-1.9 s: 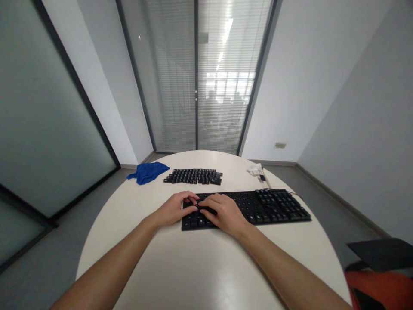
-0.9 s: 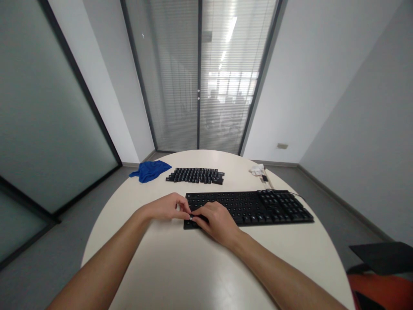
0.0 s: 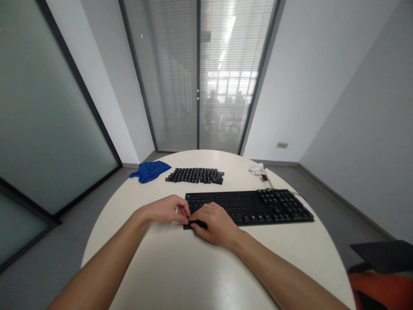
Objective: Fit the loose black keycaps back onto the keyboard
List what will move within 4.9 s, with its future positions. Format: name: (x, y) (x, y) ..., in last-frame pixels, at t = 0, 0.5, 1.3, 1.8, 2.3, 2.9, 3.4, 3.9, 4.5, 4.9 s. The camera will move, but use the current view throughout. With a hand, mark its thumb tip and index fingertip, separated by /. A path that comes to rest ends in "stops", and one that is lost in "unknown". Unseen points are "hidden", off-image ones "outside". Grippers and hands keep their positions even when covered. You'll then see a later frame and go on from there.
black keyboard: (247, 208) (247, 208) (247, 208) (247, 208) (247, 208) (245, 208) (233, 210) (231, 211) (231, 211) (226, 209)
black keycap: (219, 182) (219, 182) (219, 182) (219, 182) (219, 182) (219, 182) (219, 182) (218, 182) (226, 186) (239, 205)
left hand: (187, 224)/(189, 221) (188, 228)/(188, 220) (187, 223)/(193, 203) (187, 224)/(193, 204) (188, 221)/(192, 209) (206, 227)/(210, 204) (203, 205)/(199, 194) (210, 221)/(211, 201) (206, 220)/(209, 201) (200, 213)/(206, 200)
right hand: (194, 225)/(188, 222) (194, 227)/(190, 224) (194, 230)/(191, 226) (194, 229)/(191, 226) (196, 229)/(190, 228) (226, 194)/(225, 192) (215, 199)/(212, 194) (219, 184)/(217, 180) (228, 188)/(229, 188) (242, 209)/(241, 207)

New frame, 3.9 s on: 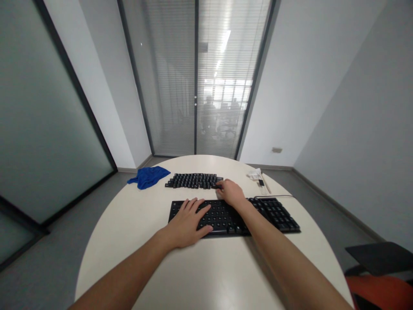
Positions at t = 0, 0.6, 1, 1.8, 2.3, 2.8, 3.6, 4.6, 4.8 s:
black keycap: (218, 187) (226, 192) (240, 211) (238, 218) (237, 219) (239, 221) (237, 221) stops
left hand: (211, 228)/(211, 206) (207, 226)/(209, 206) (201, 219)/(207, 206) (201, 220)/(207, 206) (201, 220)/(207, 205) (201, 220)/(207, 205) (201, 220)/(207, 206) (203, 222)/(204, 202) (204, 221)/(204, 202)
right hand: (219, 190)/(217, 185) (228, 194)/(229, 193) (242, 215)/(241, 213) (240, 220)/(242, 223) (240, 220)/(238, 221) (239, 223)/(240, 223) (237, 221)/(237, 220) (239, 220)/(238, 220) (235, 219)/(235, 220)

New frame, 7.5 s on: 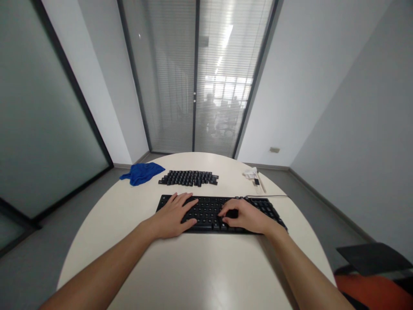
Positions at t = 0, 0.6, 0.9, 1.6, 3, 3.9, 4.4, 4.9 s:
black keycap: (199, 185) (199, 185) (199, 185) (199, 185) (199, 185) (204, 189) (221, 204) (217, 209)
right hand: (224, 220)/(220, 218) (222, 216)/(219, 217) (221, 216)/(216, 204) (220, 217)/(218, 199) (212, 198)/(212, 195) (206, 190)/(205, 190) (221, 205)/(219, 203) (219, 210)/(215, 208)

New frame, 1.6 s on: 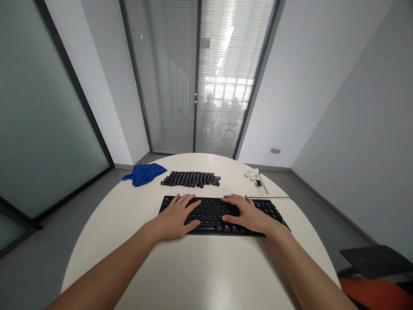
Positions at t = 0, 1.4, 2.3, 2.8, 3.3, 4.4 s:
black keycap: (201, 186) (201, 186) (207, 191) (224, 205) (220, 211) (219, 220)
left hand: (199, 222)/(202, 203) (199, 222)/(200, 203) (198, 222)/(201, 202) (198, 222)/(201, 203) (198, 223)/(202, 203) (210, 237)/(221, 222)
right hand: (223, 218)/(221, 201) (215, 199)/(215, 196) (209, 191)/(208, 191) (224, 206)/(222, 205) (223, 211)/(219, 209) (220, 223)/(218, 220)

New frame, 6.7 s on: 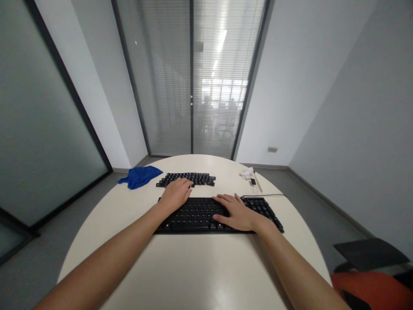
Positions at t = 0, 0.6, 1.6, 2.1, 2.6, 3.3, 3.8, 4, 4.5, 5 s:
black keycap: (192, 185) (194, 184) (207, 213) (208, 219) (208, 220) (207, 220) stops
left hand: (190, 190)/(192, 186) (193, 186)/(197, 185) (205, 218)/(210, 215) (207, 220)/(212, 222) (206, 220)/(211, 220) (205, 229)/(209, 224) (202, 228)/(207, 225) (204, 226)/(205, 226) (203, 229)/(205, 227) (189, 193)/(190, 193)

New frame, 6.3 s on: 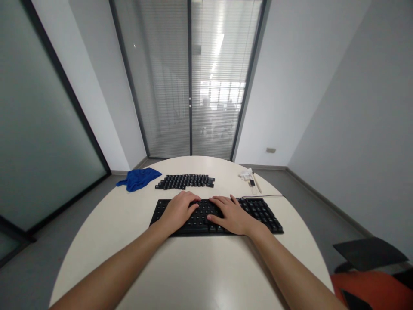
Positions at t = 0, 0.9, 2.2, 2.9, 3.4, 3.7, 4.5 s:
black keycap: (197, 202) (199, 216) (203, 220) stops
left hand: (197, 205)/(200, 202) (197, 219)/(200, 216) (201, 222)/(205, 223) (199, 231)/(203, 225) (198, 228)/(200, 229) (197, 233)/(202, 228) (194, 231)/(201, 225)

